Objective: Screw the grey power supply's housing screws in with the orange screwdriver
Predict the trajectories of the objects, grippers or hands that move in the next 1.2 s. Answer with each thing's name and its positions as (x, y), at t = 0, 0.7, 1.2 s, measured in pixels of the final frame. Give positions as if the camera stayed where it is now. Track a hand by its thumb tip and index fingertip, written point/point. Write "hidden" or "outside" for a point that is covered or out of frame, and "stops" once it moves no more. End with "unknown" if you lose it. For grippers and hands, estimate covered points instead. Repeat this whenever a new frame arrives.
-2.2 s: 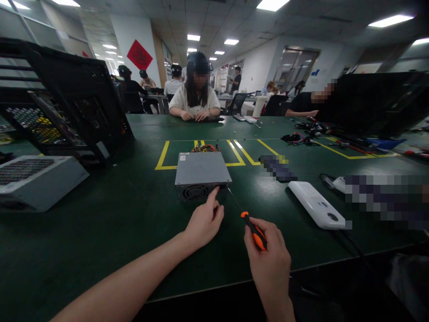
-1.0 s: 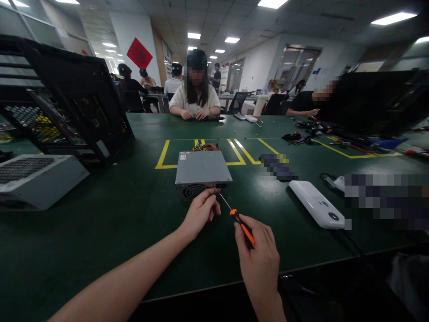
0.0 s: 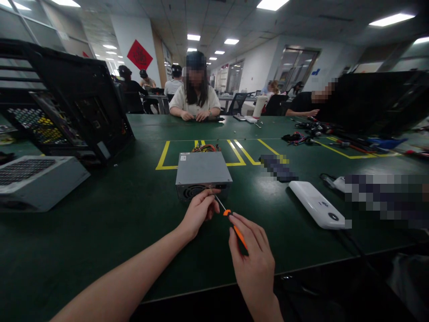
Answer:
grey power supply: (203, 175) (204, 175) (195, 178)
orange and black screwdriver: (234, 224) (233, 158) (225, 169)
left hand: (215, 195)/(221, 192) (198, 189)/(197, 177) (177, 179)/(173, 172)
right hand: (235, 232)/(229, 217) (227, 155)/(225, 159) (217, 164)/(214, 164)

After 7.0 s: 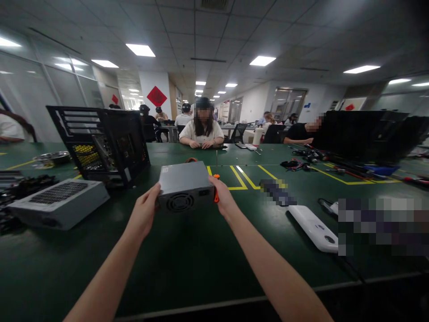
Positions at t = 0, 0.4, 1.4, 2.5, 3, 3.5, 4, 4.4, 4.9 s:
grey power supply: (186, 186) (211, 184) (211, 194) stops
orange and black screwdriver: (217, 186) (238, 189) (245, 188) (246, 204) (230, 266) (228, 270) (230, 269) (231, 265) (231, 265)
left hand: (163, 184)/(168, 185) (192, 181)/(192, 179) (166, 208)/(167, 199) (215, 208)/(213, 208) (215, 211)/(217, 211) (217, 212)/(219, 217) (221, 216)/(220, 221) (219, 213)/(222, 216) (220, 214)/(223, 217)
right hand: (208, 176)/(205, 179) (233, 178)/(229, 181) (239, 182)/(238, 185) (241, 205)/(239, 202) (228, 254)/(219, 257) (224, 256)/(217, 260) (228, 258)/(226, 264) (231, 255)/(228, 257) (232, 255)/(228, 256)

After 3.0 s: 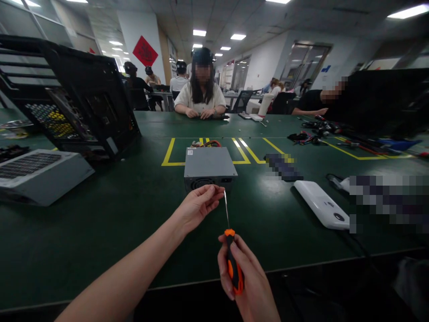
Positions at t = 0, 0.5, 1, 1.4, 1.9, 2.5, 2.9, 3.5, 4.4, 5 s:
orange and black screwdriver: (232, 250) (229, 254) (232, 252) (232, 248) (232, 248) (244, 228) (243, 225) (248, 222) (254, 217) (257, 216)
left hand: (216, 187)/(218, 188) (219, 190)/(220, 195) (222, 194)/(220, 199) (220, 191)/(224, 194) (221, 191)/(225, 195) (220, 193)/(224, 193) (223, 195)/(226, 193) (222, 196)/(226, 194) (226, 200)/(228, 199) (220, 195)/(225, 190)
right hand: (230, 240)/(219, 238) (226, 241)/(216, 241) (230, 242)/(226, 245) (234, 239)/(229, 238) (235, 239)/(230, 237) (243, 221)/(242, 220) (243, 219)/(242, 218) (252, 217)/(248, 213) (256, 222)/(257, 214) (254, 223)/(261, 214)

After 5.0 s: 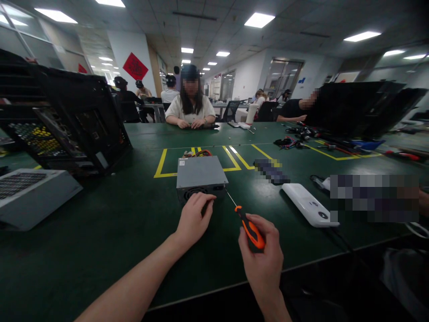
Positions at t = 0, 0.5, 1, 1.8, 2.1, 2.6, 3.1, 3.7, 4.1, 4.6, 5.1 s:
left hand: (211, 203)/(216, 198) (209, 193)/(211, 178) stops
right hand: (244, 229)/(250, 219) (245, 226)/(245, 221) (246, 226)/(247, 218) (247, 222)/(254, 212) (251, 222)/(255, 211) (243, 223)/(244, 216) (243, 224)/(245, 219) (238, 227)/(239, 222) (241, 226)/(244, 221) (244, 226)/(249, 220) (240, 227)/(240, 221)

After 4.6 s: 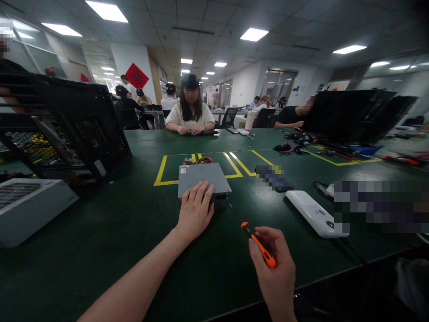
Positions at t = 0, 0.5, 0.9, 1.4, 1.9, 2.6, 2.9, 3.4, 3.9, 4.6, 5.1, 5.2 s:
orange and black screwdriver: (254, 238) (245, 236) (243, 235) (243, 233) (246, 230) (239, 218) (197, 260) (190, 260) (225, 281) (239, 239) (236, 236) (236, 237)
right hand: (252, 240)/(256, 232) (248, 241)/(248, 235) (245, 241)/(245, 234) (243, 242)/(246, 233) (246, 235)/(254, 225) (244, 226)/(247, 213) (229, 221)/(220, 215) (192, 280)/(179, 258) (224, 283)/(214, 271) (241, 249)/(237, 243) (238, 244)/(234, 240) (239, 244)/(234, 241)

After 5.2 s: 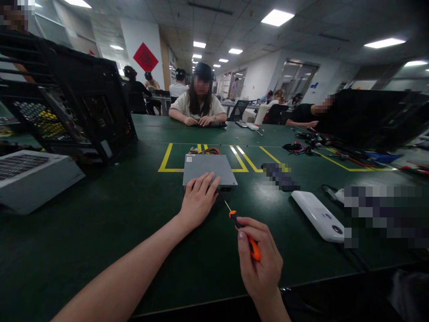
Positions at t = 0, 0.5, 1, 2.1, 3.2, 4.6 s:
grey power supply: (209, 176) (209, 176) (188, 177) stops
orange and black screwdriver: (241, 230) (242, 230) (216, 228) (206, 237) (210, 236) (211, 238)
left hand: (215, 193)/(221, 179) (214, 192)/(218, 179) (193, 192)/(197, 179) stops
right hand: (243, 237)/(239, 234) (239, 235)/(245, 224) (214, 231)/(216, 229) (199, 247)/(202, 241) (207, 243)/(212, 226) (212, 244)/(205, 235)

